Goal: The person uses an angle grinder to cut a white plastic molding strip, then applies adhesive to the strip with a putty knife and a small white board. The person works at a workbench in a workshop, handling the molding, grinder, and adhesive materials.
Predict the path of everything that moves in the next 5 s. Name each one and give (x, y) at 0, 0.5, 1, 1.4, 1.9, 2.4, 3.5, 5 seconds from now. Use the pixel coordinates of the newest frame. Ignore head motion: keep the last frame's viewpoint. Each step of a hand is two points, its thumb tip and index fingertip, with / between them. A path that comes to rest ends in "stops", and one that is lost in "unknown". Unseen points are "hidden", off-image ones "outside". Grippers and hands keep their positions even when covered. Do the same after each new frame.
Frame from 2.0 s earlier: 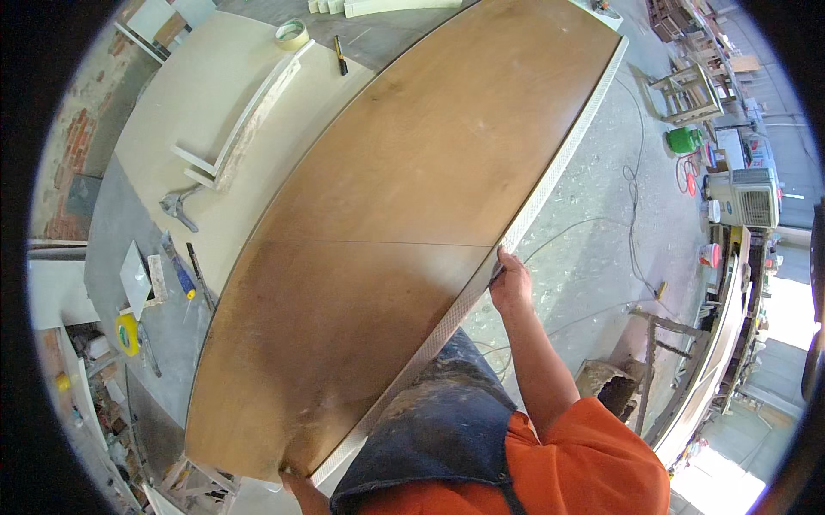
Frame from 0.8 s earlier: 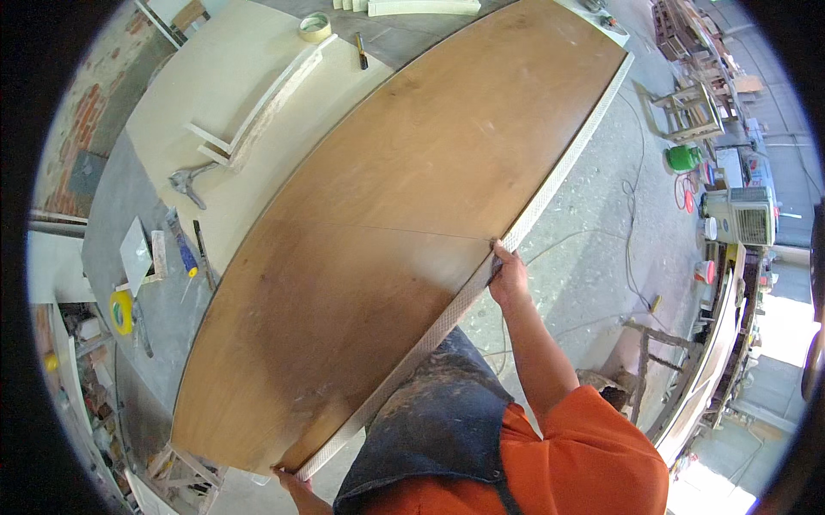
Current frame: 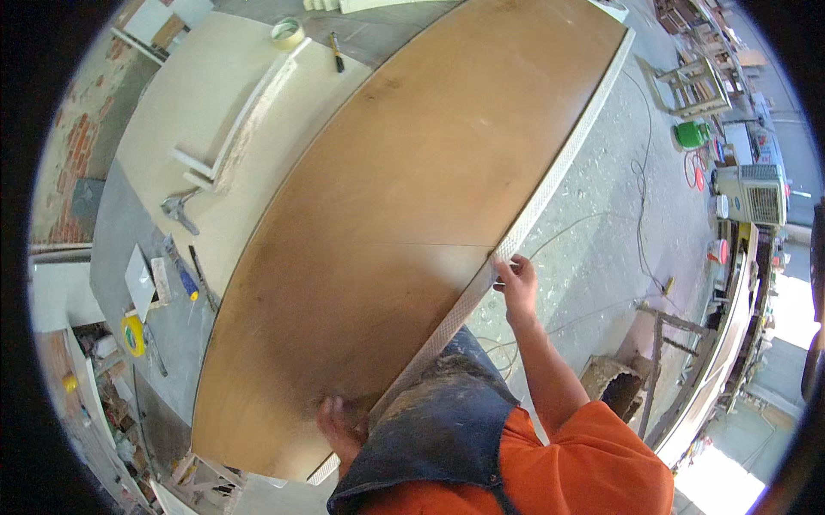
short molding strip, white with wood-grain face: (419, 362) (431, 388) (452, 421) (458, 350) (429, 350) (411, 380) (406, 381) (579, 295)
left hand: (354, 415)/(331, 403) (363, 423)/(352, 421) (374, 419)/(360, 423) (326, 431)/(325, 436) (307, 461)/(309, 465) (280, 462)/(291, 453) (280, 453)/(281, 456) (244, 228)/(228, 232)
right hand: (496, 258)/(505, 260) (487, 259)/(500, 252) (482, 262)/(476, 257) (468, 279)/(459, 267) (482, 259)/(480, 245) (504, 235)/(498, 232) (502, 238)/(497, 239) (476, 276)/(469, 266)

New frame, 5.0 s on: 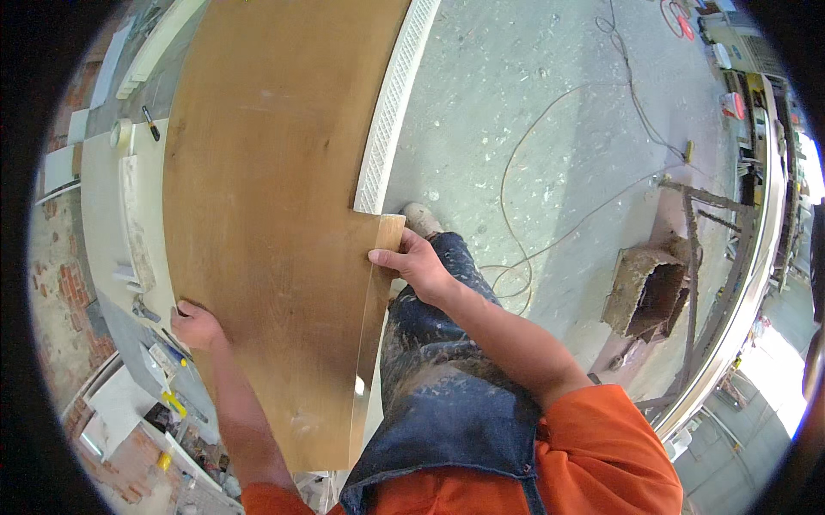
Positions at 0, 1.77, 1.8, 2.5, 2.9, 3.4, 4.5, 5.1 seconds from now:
short molding strip, white with wood-grain face: (369, 341) (358, 308) (358, 310) hidden hidden (340, 389) stops
left hand: (180, 301)/(177, 306) (351, 367)/(341, 369) (348, 366)/(340, 368) (322, 85)/(295, 99) outside (594, 6)/(596, 21) unknown
right hand: (374, 254)/(373, 240) (516, 158)/(513, 151) (519, 150)/(516, 143) outside unknown

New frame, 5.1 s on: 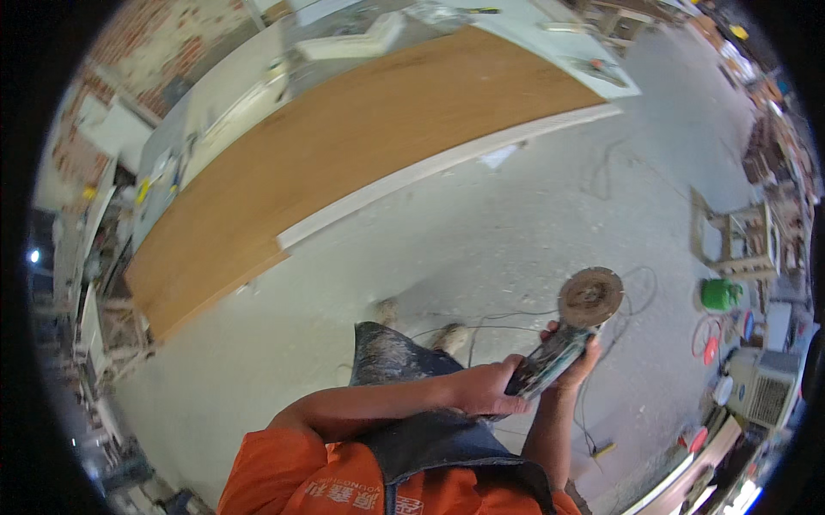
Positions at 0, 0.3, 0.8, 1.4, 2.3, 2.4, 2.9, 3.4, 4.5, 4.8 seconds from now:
short molding strip, white with wood-grain face: (213, 291) (213, 291) (213, 291) (255, 260) (247, 277) stops
angle grinder: (561, 345) (476, 355) (410, 327) (378, 302) (343, 277) (342, 276) (340, 274) (344, 275) (364, 284) (359, 286)
left hand: (528, 407)/(524, 365) (443, 423)/(451, 368) (358, 337)/(363, 311) (277, 269)/(277, 247) stops
right hand: (597, 340)/(571, 313) (527, 330)/(510, 317) (444, 314)/(450, 298) (382, 310)/(387, 267) (350, 294)/(343, 254) (348, 294)/(342, 254) (346, 292)/(339, 253) (349, 293)/(342, 254) (371, 290)/(356, 252) (367, 293)/(354, 254)

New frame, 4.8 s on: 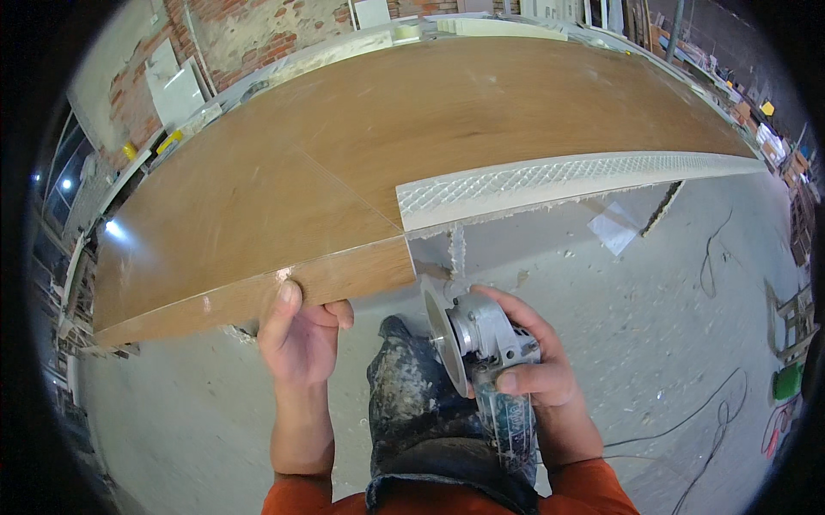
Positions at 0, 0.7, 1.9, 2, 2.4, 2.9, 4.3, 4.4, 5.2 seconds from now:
short molding strip, white with wood-grain face: (241, 301) (249, 299) (249, 299) (250, 300) (251, 300) (254, 297) (255, 299) stops
angle grinder: (492, 367) (492, 361) (495, 341) (495, 341) (496, 339) (493, 342) (492, 333) (495, 335) (486, 343)
left hand: (281, 286)/(299, 249) (285, 289)/(304, 252) (282, 281)/(304, 251) (283, 283)/(308, 253) (283, 283)/(311, 254) (283, 282)/(308, 253) (282, 285)/(315, 261) (283, 284)/(316, 260) (283, 286)/(306, 253)
right hand: (503, 389)/(475, 295) (496, 384)/(480, 286) (504, 366)/(477, 258) (505, 367)/(476, 257) (505, 364)/(480, 252) (502, 367)/(476, 261) (502, 357)/(479, 251) (502, 361)/(479, 252) (487, 357)/(471, 268)

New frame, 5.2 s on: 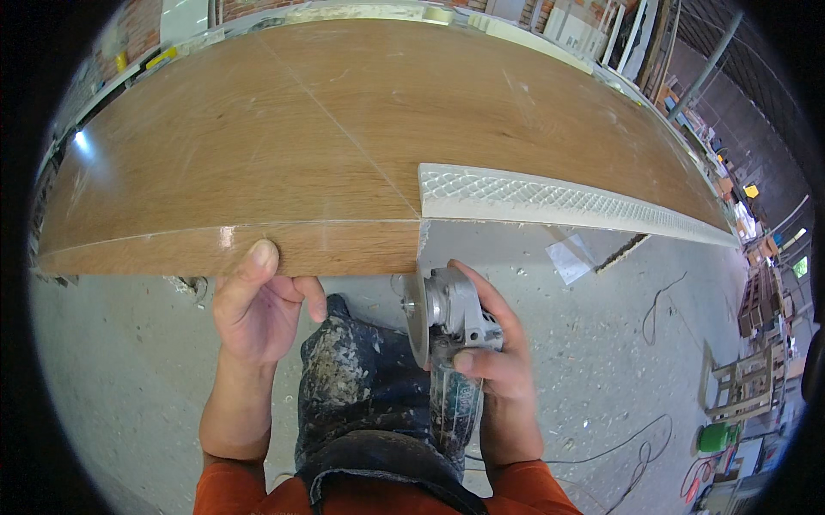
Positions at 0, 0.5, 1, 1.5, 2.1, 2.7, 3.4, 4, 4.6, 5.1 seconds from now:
short molding strip, white with wood-grain face: (217, 250) (208, 254) (210, 252) (213, 253) (200, 247) (188, 244) (188, 234) (179, 191) (177, 203) (163, 210)
angle grinder: (455, 348) (470, 337) (469, 333) (461, 341) (453, 340) (435, 340) (476, 379) (475, 395) (480, 386) (481, 389)
left hand: (248, 241)/(281, 209) (249, 249)/(283, 213) (250, 245)/(282, 210) (244, 243)/(279, 208) (237, 244)/(272, 206) (234, 246)/(266, 206) (152, 243)/(123, 227) (126, 226)/(128, 194) (257, 253)/(268, 150) (385, 228)/(411, 160)
right hand: (457, 363)/(451, 266) (485, 365)/(464, 258) (482, 362)/(461, 251) (468, 375)/(453, 270) (449, 357)/(441, 265) (434, 334)/(433, 260) (490, 362)/(483, 324) (491, 371)/(480, 334) (496, 369)/(483, 334) (499, 371)/(492, 340)

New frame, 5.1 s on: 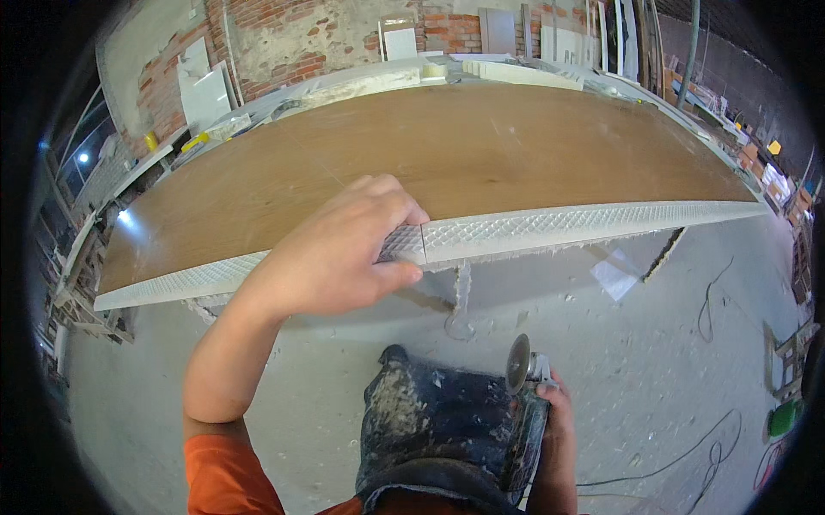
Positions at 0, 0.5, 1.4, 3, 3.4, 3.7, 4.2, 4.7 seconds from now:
short molding strip, white with wood-grain face: (239, 274) (241, 271) (225, 240) stops
angle grinder: (528, 409) (528, 421) (559, 482) (794, 161) (784, 144) (742, 156) (700, 162) (699, 166)
left hand: (408, 274)/(418, 220) (416, 274)/(415, 221) (382, 271)/(394, 228) (809, 190)/(807, 177) (761, 150)/(756, 146) (600, 191)/(587, 184) (723, 319)/(712, 336) (621, 299)/(591, 313)
right hand: (541, 390)/(536, 363) (543, 396)/(539, 367) (601, 471)/(580, 457) (796, 183)/(791, 190) (793, 143)/(777, 150) (756, 161)/(746, 163) (720, 164)/(703, 163) (720, 178)/(706, 165)

